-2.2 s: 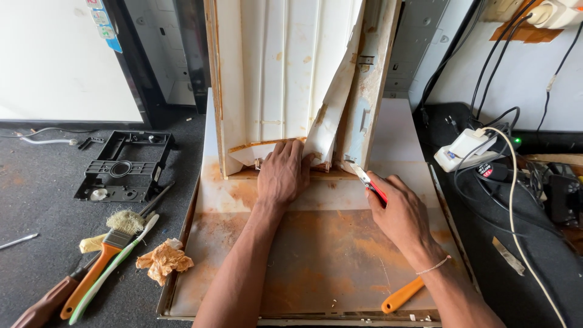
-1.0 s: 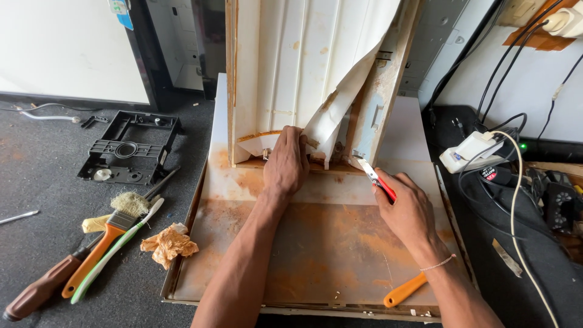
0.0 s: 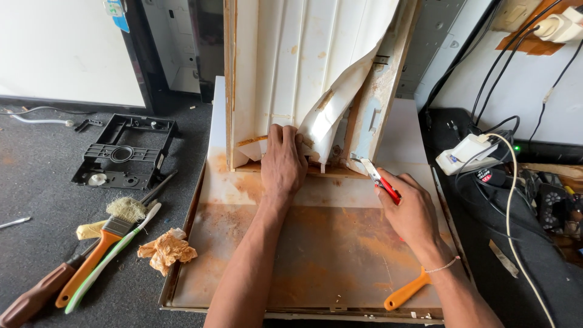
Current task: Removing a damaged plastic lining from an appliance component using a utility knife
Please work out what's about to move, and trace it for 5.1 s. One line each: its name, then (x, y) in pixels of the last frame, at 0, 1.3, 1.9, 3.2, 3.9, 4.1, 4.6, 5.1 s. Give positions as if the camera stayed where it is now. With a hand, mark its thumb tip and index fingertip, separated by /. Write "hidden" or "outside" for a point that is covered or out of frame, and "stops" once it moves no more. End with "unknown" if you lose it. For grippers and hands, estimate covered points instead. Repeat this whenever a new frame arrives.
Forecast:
red utility knife: (385, 186) (379, 124) (382, 115) (374, 156) (401, 121) (392, 108) (382, 122) (382, 163)
left hand: (299, 136)/(296, 137) (299, 139)/(299, 141) (296, 148)/(298, 143) (302, 138)/(300, 141) (298, 149)/(298, 142) (299, 146)/(298, 142) (304, 139)/(300, 142) (303, 139)/(300, 142)
right hand: (378, 191)/(378, 168) (384, 133)/(373, 116) (390, 119)/(375, 103) (373, 171)/(362, 155) (395, 125)/(396, 94) (384, 107)/(389, 78) (375, 123)/(377, 98) (373, 165)/(373, 141)

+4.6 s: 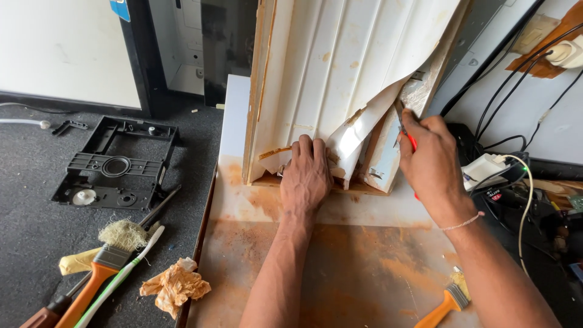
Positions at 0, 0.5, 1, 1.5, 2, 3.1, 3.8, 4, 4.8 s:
red utility knife: (409, 138) (406, 180) (397, 193) (389, 190) (386, 190) (386, 182) (387, 181) (389, 187) (389, 191)
right hand: (402, 138)/(404, 113) (397, 183)/(397, 157) (395, 197)/(387, 176) (391, 198)/(382, 181) (394, 202)/(382, 187) (392, 197)/(380, 180) (390, 201)/(378, 180) (388, 203)/(378, 181) (390, 209)/(378, 186)

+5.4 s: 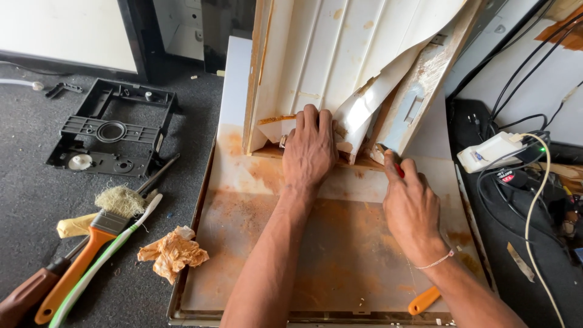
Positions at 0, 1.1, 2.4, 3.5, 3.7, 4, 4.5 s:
red utility knife: (397, 167) (396, 160) (404, 174) (413, 181) (407, 185) (409, 183) (403, 186)
right hand: (396, 185)/(387, 160) (401, 181)/(387, 160) (419, 189)/(400, 164) (414, 204)/(396, 177) (408, 209)/(390, 182) (408, 209)/(390, 179) (403, 207)/(382, 173)

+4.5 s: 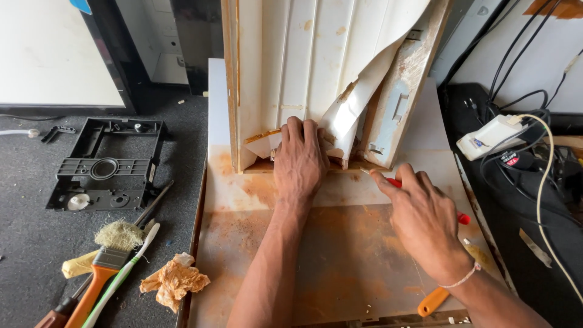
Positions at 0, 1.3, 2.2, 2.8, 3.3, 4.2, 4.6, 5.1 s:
red utility knife: (400, 185) (412, 181) (402, 184) (399, 183) (402, 182) (395, 178) (402, 173) (394, 173)
right hand: (402, 206)/(377, 174) (413, 208)/(388, 173) (405, 205)/(375, 175) (406, 206)/(372, 172) (404, 202)/(382, 179) (394, 203)/(373, 175) (402, 195)/(381, 172) (394, 192)/(374, 175)

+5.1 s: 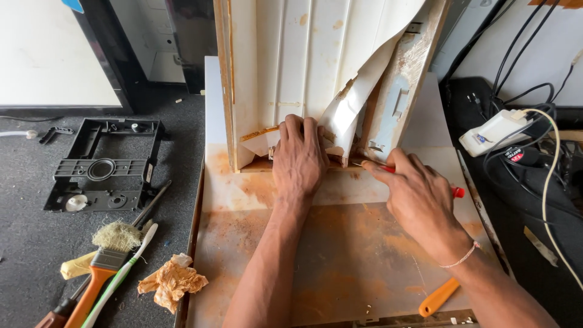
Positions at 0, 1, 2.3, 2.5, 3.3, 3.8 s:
right hand: (395, 190)/(375, 173) (383, 190)/(363, 169) (391, 190)/(371, 167) (402, 197)/(384, 164) (395, 195)/(373, 175) (406, 190)/(382, 164)

